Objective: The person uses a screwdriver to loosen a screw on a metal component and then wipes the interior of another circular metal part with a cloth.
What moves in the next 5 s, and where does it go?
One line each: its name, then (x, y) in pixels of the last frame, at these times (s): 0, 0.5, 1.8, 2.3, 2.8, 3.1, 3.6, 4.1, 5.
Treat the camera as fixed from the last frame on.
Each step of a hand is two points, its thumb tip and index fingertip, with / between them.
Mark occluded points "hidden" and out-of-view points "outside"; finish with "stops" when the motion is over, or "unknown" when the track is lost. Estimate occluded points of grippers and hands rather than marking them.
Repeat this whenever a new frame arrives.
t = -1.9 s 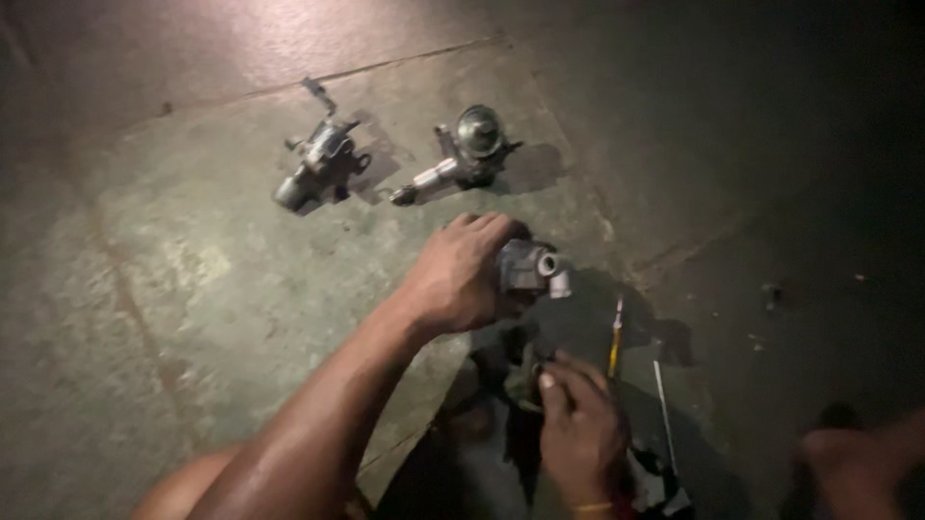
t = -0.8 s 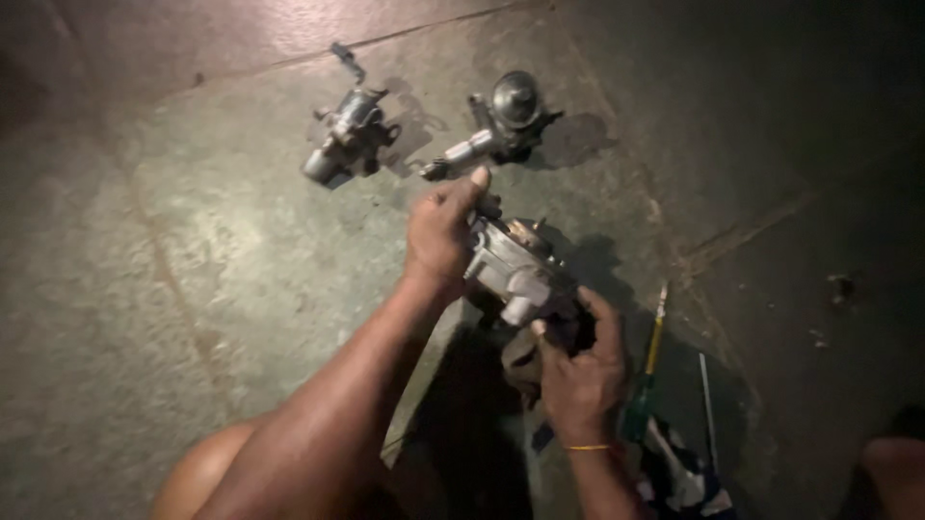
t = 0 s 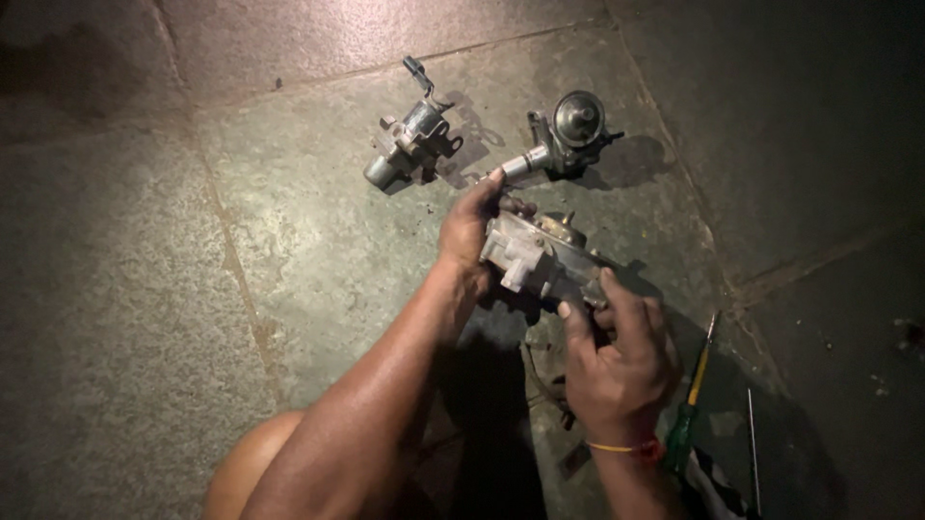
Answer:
round grey metal housing: (543, 263) (544, 244) (546, 258) (555, 254) (538, 247) (512, 211) (524, 222) (569, 262) (587, 250)
green and yellow screwdriver: (692, 397) (692, 397) (692, 397) (692, 397) (692, 397) (692, 397) (644, 387) (777, 371) (678, 116)
dirty olive-brown rag: (548, 373) (548, 373) (562, 387) (570, 391) hidden hidden hidden (559, 380) (559, 380)
left hand: (495, 174)/(511, 179) (477, 160)/(513, 189) (497, 219)/(510, 217) (497, 219)/(514, 198) (504, 219)/(490, 182) (520, 233)/(460, 174) (534, 251)/(495, 192) (575, 294)/(555, 228) (595, 277)/(575, 211)
right hand: (568, 306)/(601, 272) (574, 277)/(609, 236) (541, 433)/(555, 390) (527, 439)/(523, 404) (521, 419)/(531, 389) (522, 411)/(532, 382) (604, 419)/(644, 402) (857, 383)/(889, 383) outside

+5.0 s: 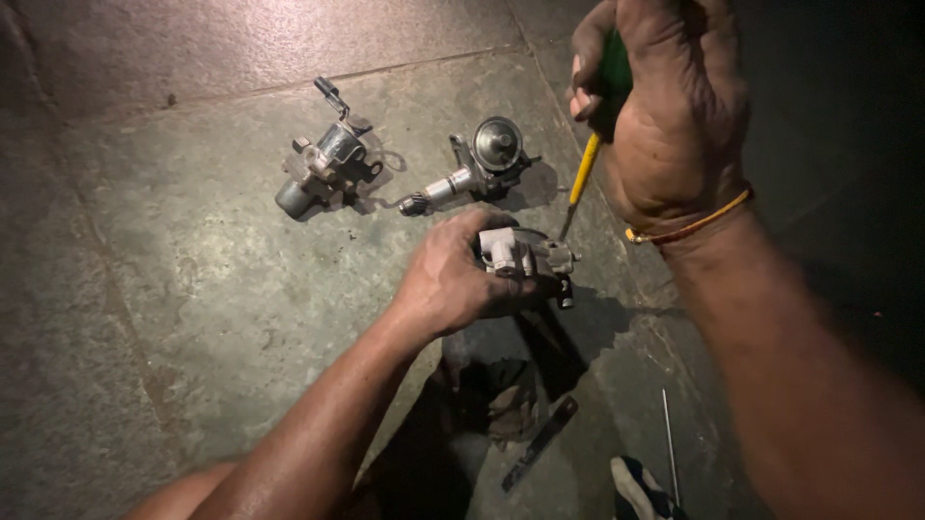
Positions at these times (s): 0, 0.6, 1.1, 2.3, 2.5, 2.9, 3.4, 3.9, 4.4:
green and yellow screwdriver: (596, 137) (587, 131) (587, 146) (632, 144) (627, 142) (623, 143) (617, 146) (610, 150) (607, 152)
right hand: (652, 4)/(616, 28) outside/(592, 10) outside/(604, 34) (757, 13)/(685, 59) (749, 25)/(684, 60) (743, 27)/(675, 63) (730, 21)/(659, 58) (720, 17)/(649, 56) (713, 31)/(647, 61)

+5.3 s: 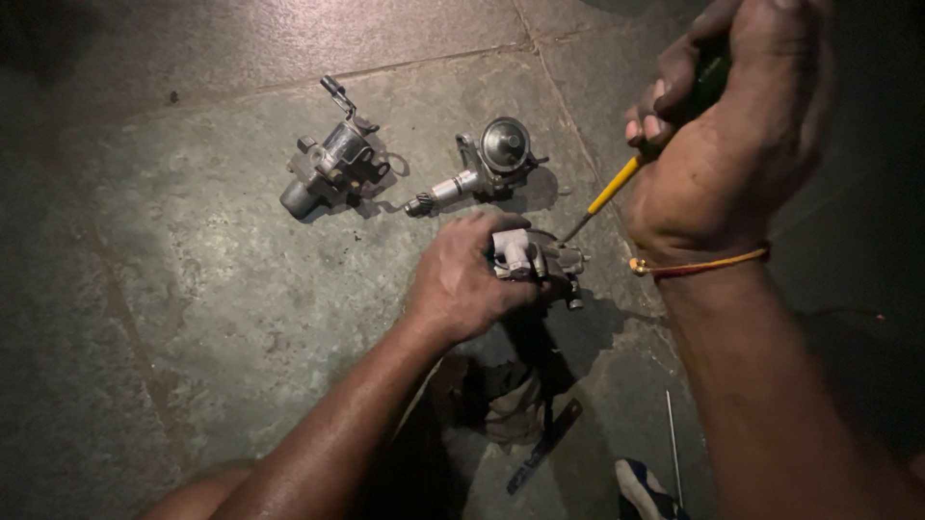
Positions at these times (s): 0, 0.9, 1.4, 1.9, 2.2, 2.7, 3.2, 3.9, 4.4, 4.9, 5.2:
green and yellow screwdriver: (640, 156) (632, 162) (630, 161) (635, 166) (633, 170) (629, 188) (662, 185) (653, 172) (642, 174) (640, 161) (634, 161)
left hand: (531, 294)/(516, 223) (529, 295)/(517, 225) (530, 293)/(519, 225) (536, 297)/(520, 226) (532, 294)/(521, 224) (536, 306)/(540, 233) (538, 303)/(535, 230) (543, 295)/(532, 228) (535, 292)/(525, 225) stops
right hand: (777, 35)/(698, 72) (762, 50)/(683, 89) (765, 55)/(682, 86) (778, 39)/(686, 95) (795, 39)/(704, 103) (768, 50)/(688, 127) (846, 81)/(744, 135) (837, 42)/(782, 81) (699, 63)/(711, 49) (710, 28)/(710, 34) (684, 3)/(689, 6)

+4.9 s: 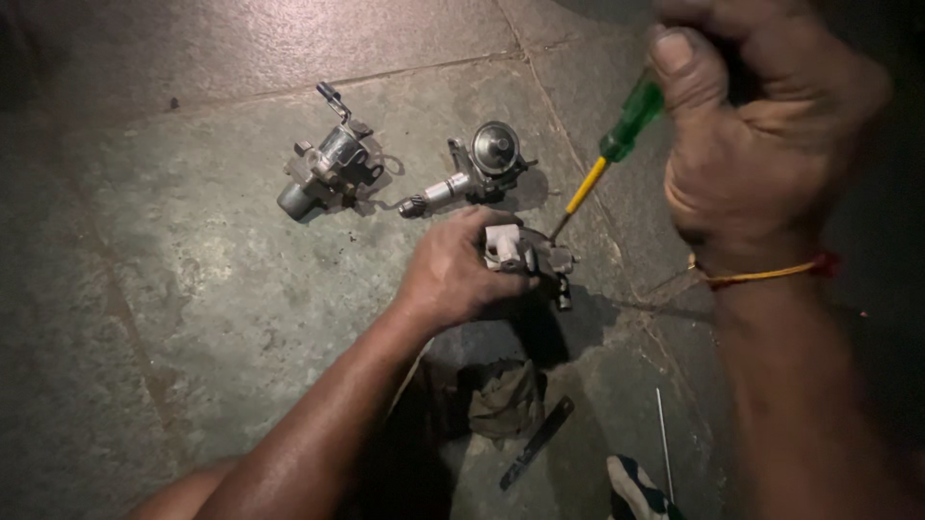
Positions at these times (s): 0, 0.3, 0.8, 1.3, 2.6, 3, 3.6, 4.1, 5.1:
round grey metal housing: (520, 257) (521, 260) (519, 259) (520, 256) (501, 251) (511, 248) (518, 258) stops
left hand: (527, 288)/(508, 226) (532, 289)/(511, 227) (528, 290)/(508, 228) (529, 283)/(509, 218) (512, 269)/(491, 207) (519, 273)/(501, 207) (520, 283)/(509, 220) (533, 287)/(514, 227) (518, 280)/(504, 216)
right hand: (661, 31)/(662, 36) (636, 9)/(642, 12) (685, 22)/(638, 85) (708, 26)/(643, 44) unknown

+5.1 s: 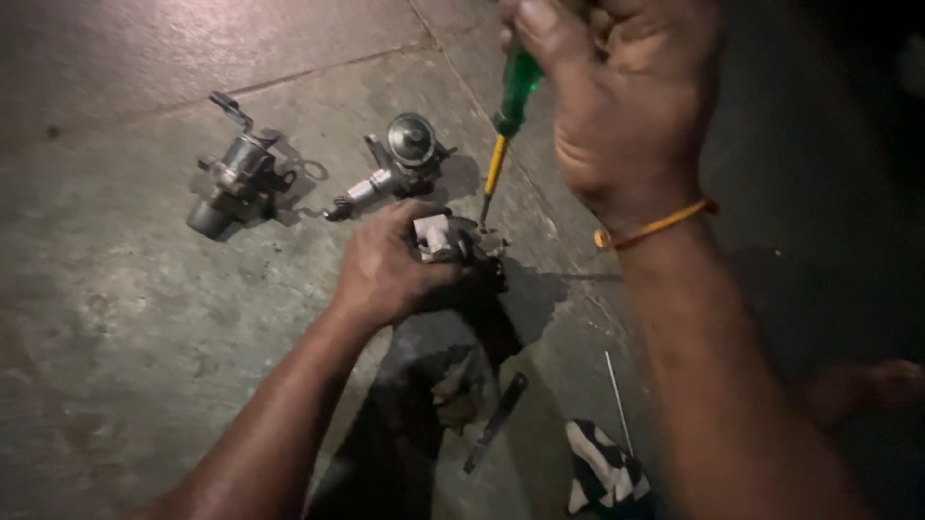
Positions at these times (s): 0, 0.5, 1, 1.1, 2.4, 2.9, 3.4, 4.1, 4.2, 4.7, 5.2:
green and yellow screwdriver: (503, 133) (517, 123) (503, 133) (504, 127) (504, 138) (562, 126) (567, 141) (562, 146) (560, 147) (554, 149) (530, 145)
right hand: outside/(522, 19) outside/(550, 39) (531, 8)/(572, 39) (538, 14)/(577, 33) (518, 13)/(527, 5) (577, 57)/(626, 16) (579, 88)/(653, 40) (571, 99)/(653, 52) (569, 101)/(651, 53) (557, 95)/(638, 54) (538, 85)/(574, 8)

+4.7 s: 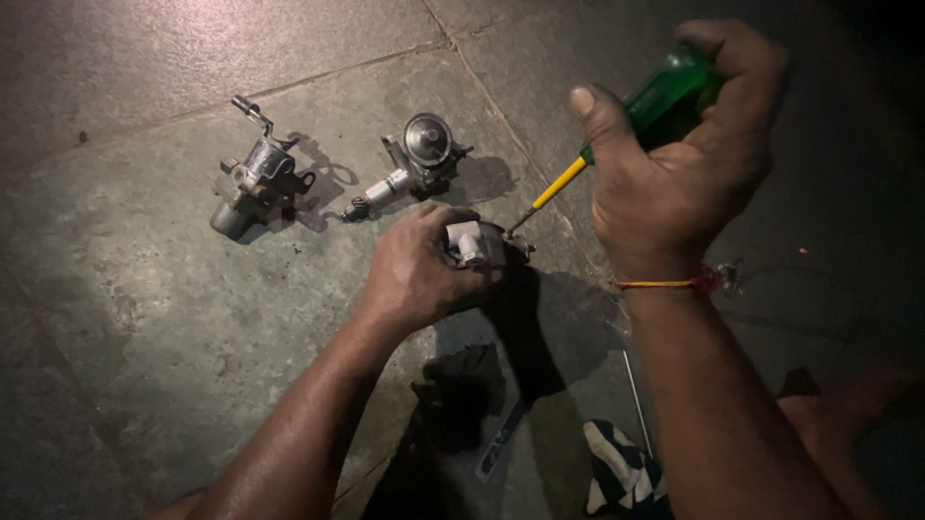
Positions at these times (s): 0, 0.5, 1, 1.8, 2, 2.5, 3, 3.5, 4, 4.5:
green and yellow screwdriver: (585, 157) (565, 154) (561, 148) (551, 145) (543, 153) (552, 155) (554, 151) (555, 156) (515, 374) (504, 472)
right hand: (588, 102)/(677, 64) (572, 94)/(614, 18) (591, 23)/(597, 29) (584, 9)/(592, 35) (579, 32)/(579, 35) (596, 28)/(586, 29) (593, 36)/(596, 42) (600, 66)/(602, 28) (490, 366)/(514, 359) (522, 248)/(529, 221)

